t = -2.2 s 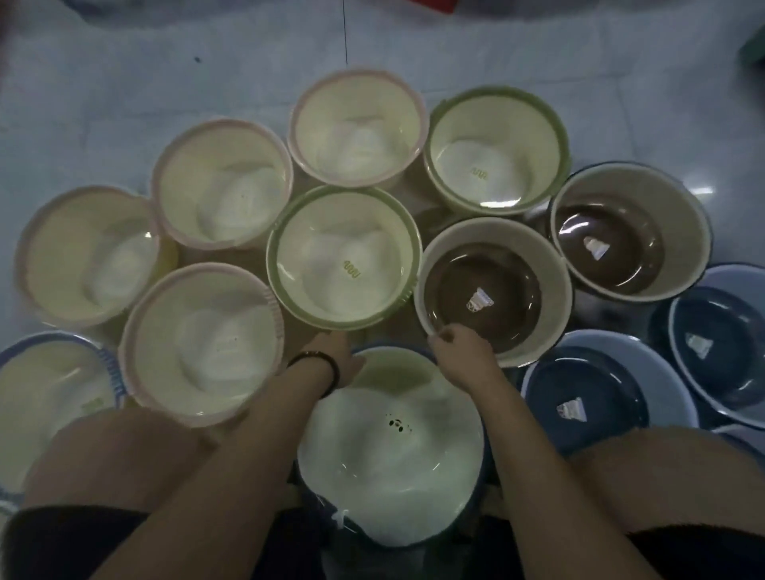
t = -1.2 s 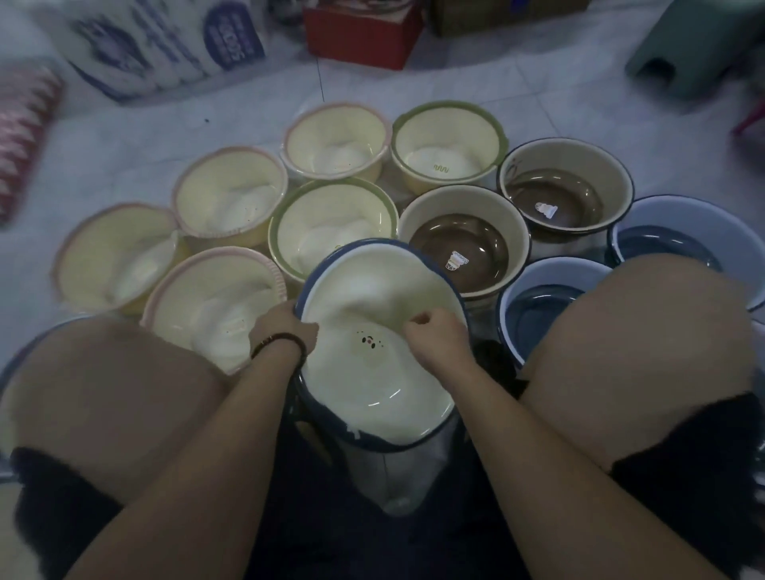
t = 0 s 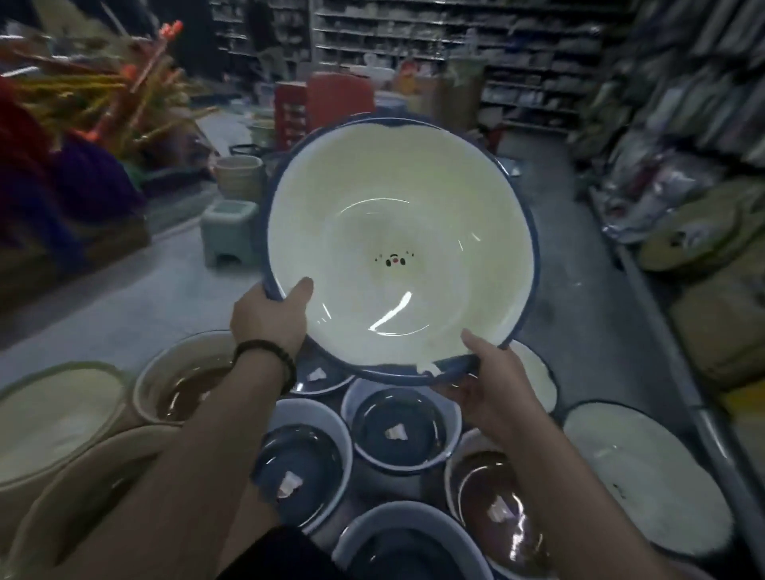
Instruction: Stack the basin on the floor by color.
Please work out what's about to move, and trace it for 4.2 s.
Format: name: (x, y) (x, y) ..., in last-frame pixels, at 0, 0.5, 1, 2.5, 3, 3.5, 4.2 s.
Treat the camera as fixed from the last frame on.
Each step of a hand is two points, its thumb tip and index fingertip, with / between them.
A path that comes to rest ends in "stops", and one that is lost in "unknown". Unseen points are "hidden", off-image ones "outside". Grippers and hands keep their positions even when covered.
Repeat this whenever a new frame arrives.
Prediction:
cream basin with dark blue rim: (398, 249) (502, 304) (552, 307) (505, 379) stops
cream basin with dark blue rim: (646, 476) (646, 476) (646, 476) (646, 476) (650, 469) (658, 468) (563, 355)
left hand: (305, 279)/(297, 295) (465, 344)/(439, 325) (477, 314)/(474, 306) (468, 384)/(470, 379) (572, 454)/(576, 451) (545, 467)/(549, 465) (511, 394)/(498, 380)
right hand: (458, 334)/(452, 338) (485, 369)/(473, 379) (557, 363)/(556, 365) unknown

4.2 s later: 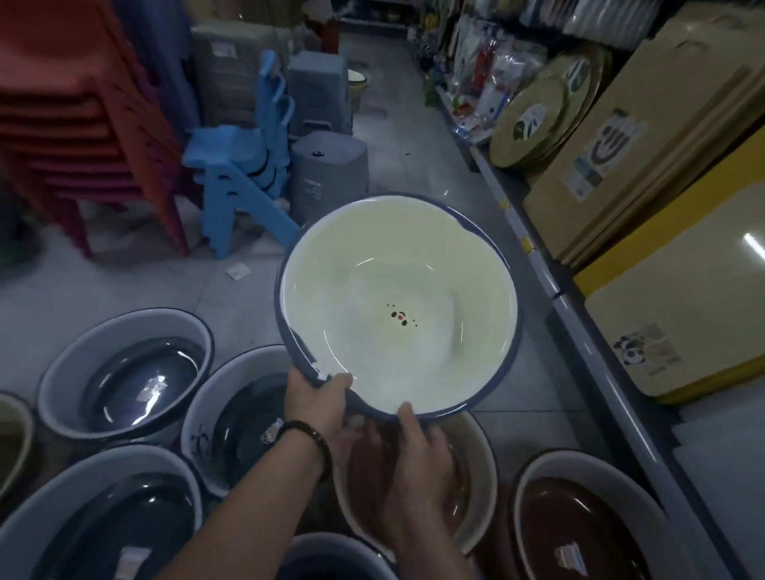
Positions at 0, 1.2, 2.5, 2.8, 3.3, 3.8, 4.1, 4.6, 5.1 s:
cream basin with dark blue rim: (398, 305) (363, 315) (265, 373) (265, 373) hidden hidden hidden hidden hidden
left hand: (345, 380)/(327, 365) (267, 368)/(272, 360) (112, 437)/(115, 435) outside unknown
right hand: (408, 404)/(403, 400) (356, 357)/(374, 359) (144, 415)/(155, 389) outside unknown

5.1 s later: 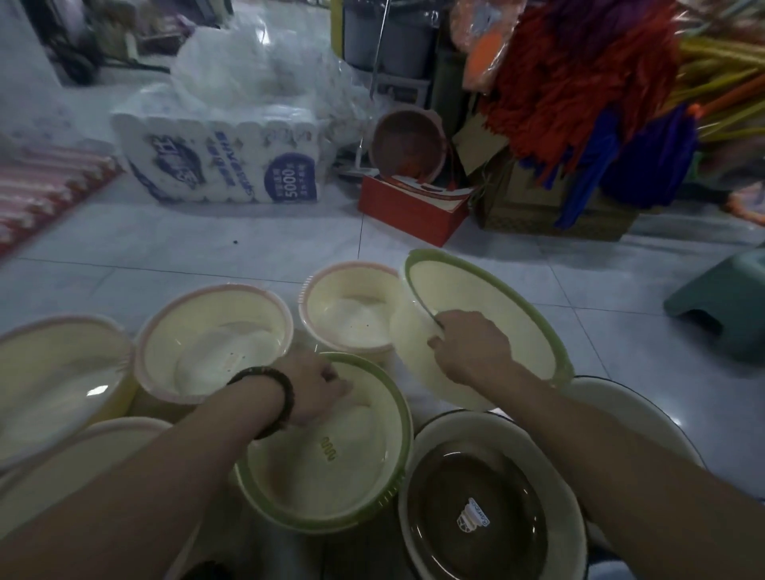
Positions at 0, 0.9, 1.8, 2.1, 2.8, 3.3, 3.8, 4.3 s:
cream basin with green rim: (480, 325) (327, 365) (330, 430) (322, 449) (314, 555) (310, 549) stops
cream basin with green rim: (325, 442) (325, 442) (327, 530) (322, 556) outside outside hidden hidden
left hand: (357, 377)/(341, 386) (215, 425)/(214, 432) (262, 500)/(242, 472) (275, 542)/(244, 523) outside outside outside/(217, 578) (309, 385)/(305, 382)
right hand: (432, 333)/(437, 331) (413, 427)/(428, 423) (388, 496)/(382, 495) (392, 509)/(394, 512) outside outside (356, 533)/(359, 530) (362, 358)/(364, 359)

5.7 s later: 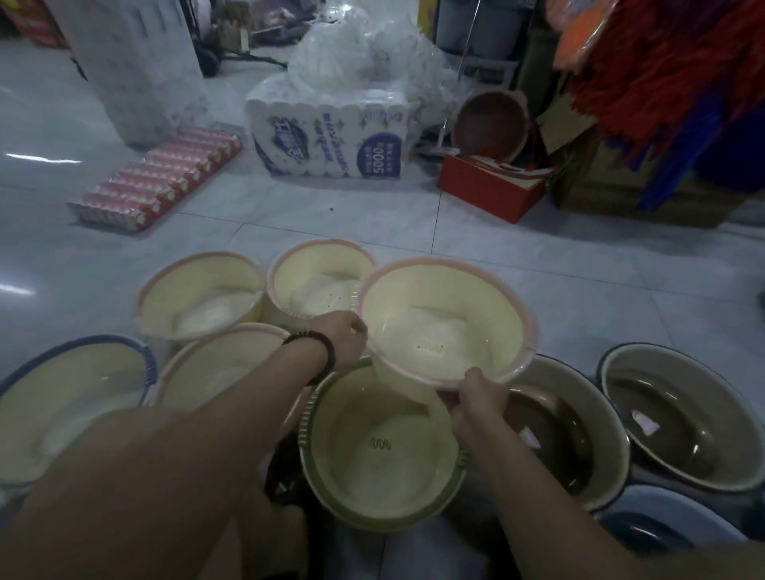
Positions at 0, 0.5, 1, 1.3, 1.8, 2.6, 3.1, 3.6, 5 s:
cream basin with pink rim: (446, 323) (397, 416) (378, 445) (380, 449) (382, 452) (392, 452) stops
cream basin with pink rim: (221, 371) (221, 371) (221, 371) (221, 371) (221, 371) (221, 371) (234, 399) (254, 371) (395, 451)
left hand: (367, 332)/(364, 330) (348, 481)/(326, 469) (323, 501)/(318, 487) (315, 495)/(300, 465) (311, 461)/(289, 421) (281, 374)/(275, 365) (213, 309)/(218, 304) (176, 282)/(205, 328) (314, 439)/(313, 423)
right hand: (462, 378)/(474, 364) (417, 487)/(435, 470) (418, 494)/(430, 498) (452, 467)/(459, 454) (457, 479)/(459, 473) (310, 433)/(308, 433) (259, 419)/(265, 424) (304, 369)/(302, 368) (480, 472)/(475, 467)

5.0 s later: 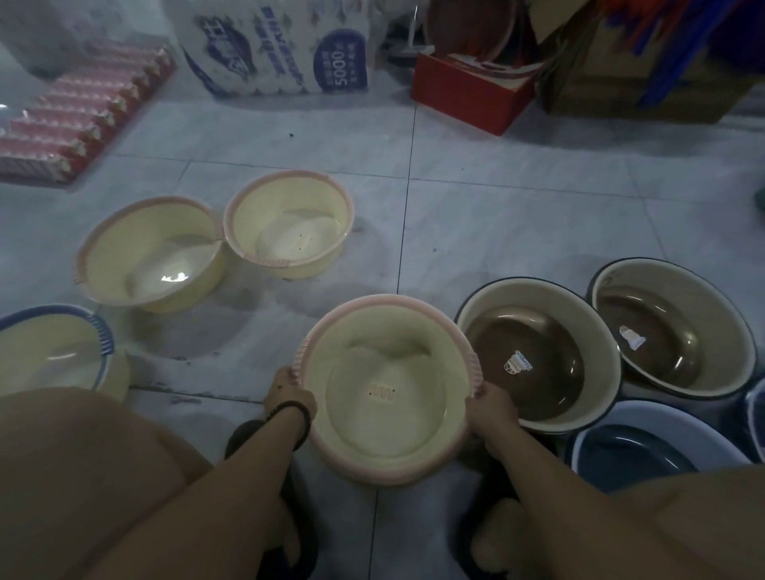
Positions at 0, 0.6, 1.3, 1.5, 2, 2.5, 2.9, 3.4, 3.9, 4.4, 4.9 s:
cream basin with pink rim: (288, 220) (288, 220) (288, 220) (288, 220) (296, 223) (300, 193) (371, 199) (392, 324) (394, 378) (393, 389) (402, 394)
left hand: (296, 389)/(294, 373) (308, 393)/(298, 381) (264, 270)/(262, 270) (239, 259)/(232, 267) (241, 254)/(239, 250) (248, 222)/(237, 230) (274, 255)/(272, 236) (296, 350)/(287, 336) (309, 388)/(294, 371) (297, 394)/(298, 372) (315, 382)/(292, 370)
right hand: (470, 402)/(464, 398) (469, 400)/(478, 401) (323, 310)/(319, 315) (310, 266)/(313, 270) (306, 250)/(313, 255) (311, 234)/(314, 232) (398, 257)/(404, 276) (489, 367)/(494, 351) (468, 423)/(483, 416) (468, 404)/(477, 400) (472, 401)/(488, 400)

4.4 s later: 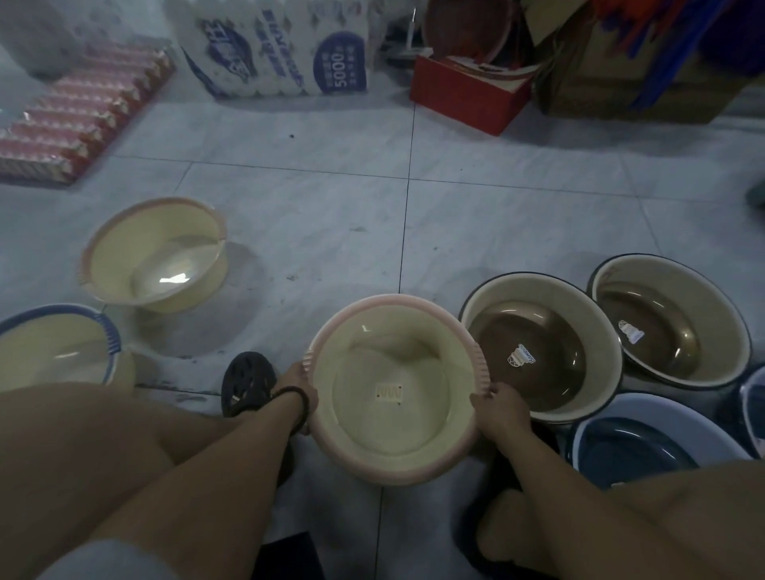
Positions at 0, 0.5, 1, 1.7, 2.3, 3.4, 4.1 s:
cream basin with pink rim: (154, 254) (154, 254) (154, 254) (155, 245) (194, 217) (419, 324) (400, 384)
left hand: (304, 388)/(304, 366) (323, 376)/(299, 365) (225, 278)/(216, 280) (183, 299)/(186, 280) (211, 270)/(233, 250) (311, 315)/(278, 300) (312, 382)/(307, 375)
right hand: (472, 396)/(481, 392) (476, 393)/(492, 392) (287, 340)/(296, 336) (236, 290)/(244, 292) (270, 237)/(291, 233) (510, 353)/(532, 305) (485, 399)/(487, 401)

